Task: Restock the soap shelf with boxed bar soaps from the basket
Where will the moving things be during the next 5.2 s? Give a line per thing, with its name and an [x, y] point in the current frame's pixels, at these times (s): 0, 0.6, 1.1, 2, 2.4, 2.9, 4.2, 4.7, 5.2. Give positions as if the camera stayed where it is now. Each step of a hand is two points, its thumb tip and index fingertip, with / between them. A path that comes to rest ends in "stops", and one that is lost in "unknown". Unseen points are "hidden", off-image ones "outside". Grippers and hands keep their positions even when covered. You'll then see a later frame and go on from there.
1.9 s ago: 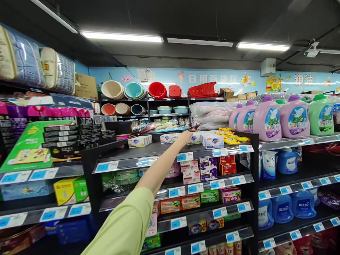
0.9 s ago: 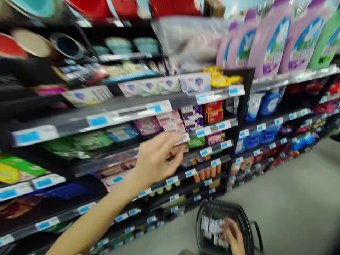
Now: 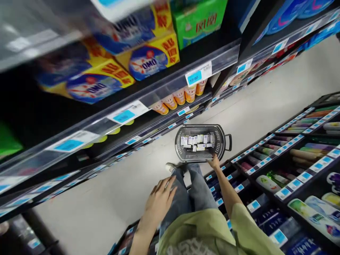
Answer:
white and yellow Safeguard soap box: [201, 147] [200, 145] [200, 144] [168, 225] outside hidden outside hidden hidden
right hand: [207, 159]/[212, 154] [197, 150]/[206, 146] [197, 149]/[205, 146] outside/[174, 208] outside unknown

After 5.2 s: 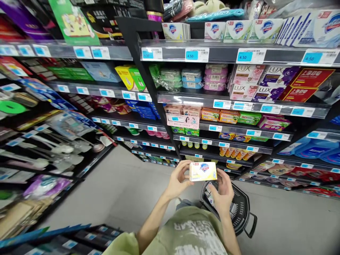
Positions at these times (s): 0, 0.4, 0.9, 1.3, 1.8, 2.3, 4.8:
white and yellow Safeguard soap box: [203, 171] [212, 175] [211, 173] [192, 154] [171, 130] [183, 138] outside
left hand: [195, 183]/[193, 163] [200, 186]/[201, 164] [201, 184]/[199, 161] [181, 162]/[179, 143] [166, 139]/[156, 119] [189, 120]/[207, 123] unknown
right hand: [210, 183]/[220, 172] [221, 187]/[223, 178] [227, 182]/[226, 176] [210, 156]/[209, 148] [179, 143]/[195, 122] [165, 163]/[148, 166] [159, 2]/outside

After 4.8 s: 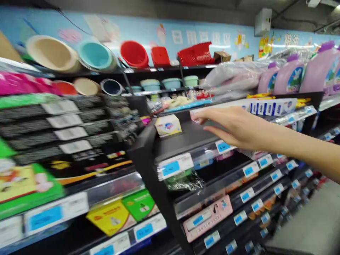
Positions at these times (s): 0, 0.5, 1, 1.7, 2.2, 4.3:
right hand: [208, 129]/[194, 124] outside outside outside outside outside

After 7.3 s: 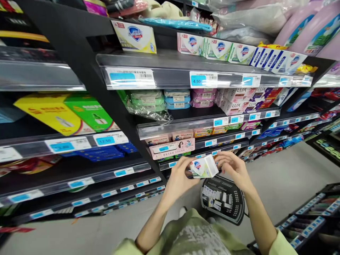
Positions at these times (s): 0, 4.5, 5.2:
left hand: [196, 178]/[199, 162] [216, 200]/[215, 197] [204, 195]/[207, 188]
right hand: [221, 163]/[216, 155] [238, 218]/[230, 216] unknown

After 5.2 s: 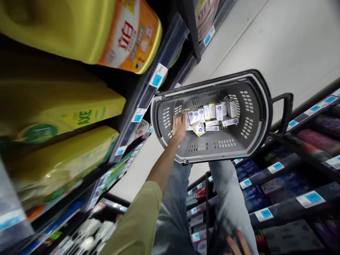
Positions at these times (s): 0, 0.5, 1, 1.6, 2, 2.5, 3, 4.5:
white and yellow Safeguard soap box: [185, 120] [190, 142] [202, 170] [221, 176] [222, 174] [231, 178] hidden hidden
left hand: [185, 128]/[184, 114] [195, 149]/[183, 136] [208, 171]/[188, 157] [219, 177]/[204, 159] [220, 176]/[205, 157] [219, 177]/[213, 157] unknown

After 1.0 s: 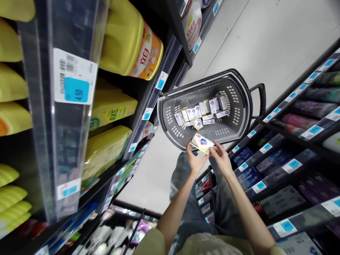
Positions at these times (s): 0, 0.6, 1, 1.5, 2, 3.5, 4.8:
white and yellow Safeguard soap box: [202, 143] [216, 145] [217, 143] [224, 146] hidden hidden hidden
left hand: [208, 151]/[191, 142] [217, 154]/[204, 141] [218, 153]/[204, 139] [217, 155]/[211, 139] unknown
right hand: [212, 149]/[213, 142] [220, 151]/[222, 147] [221, 149]/[222, 145] [228, 151]/[229, 145] unknown

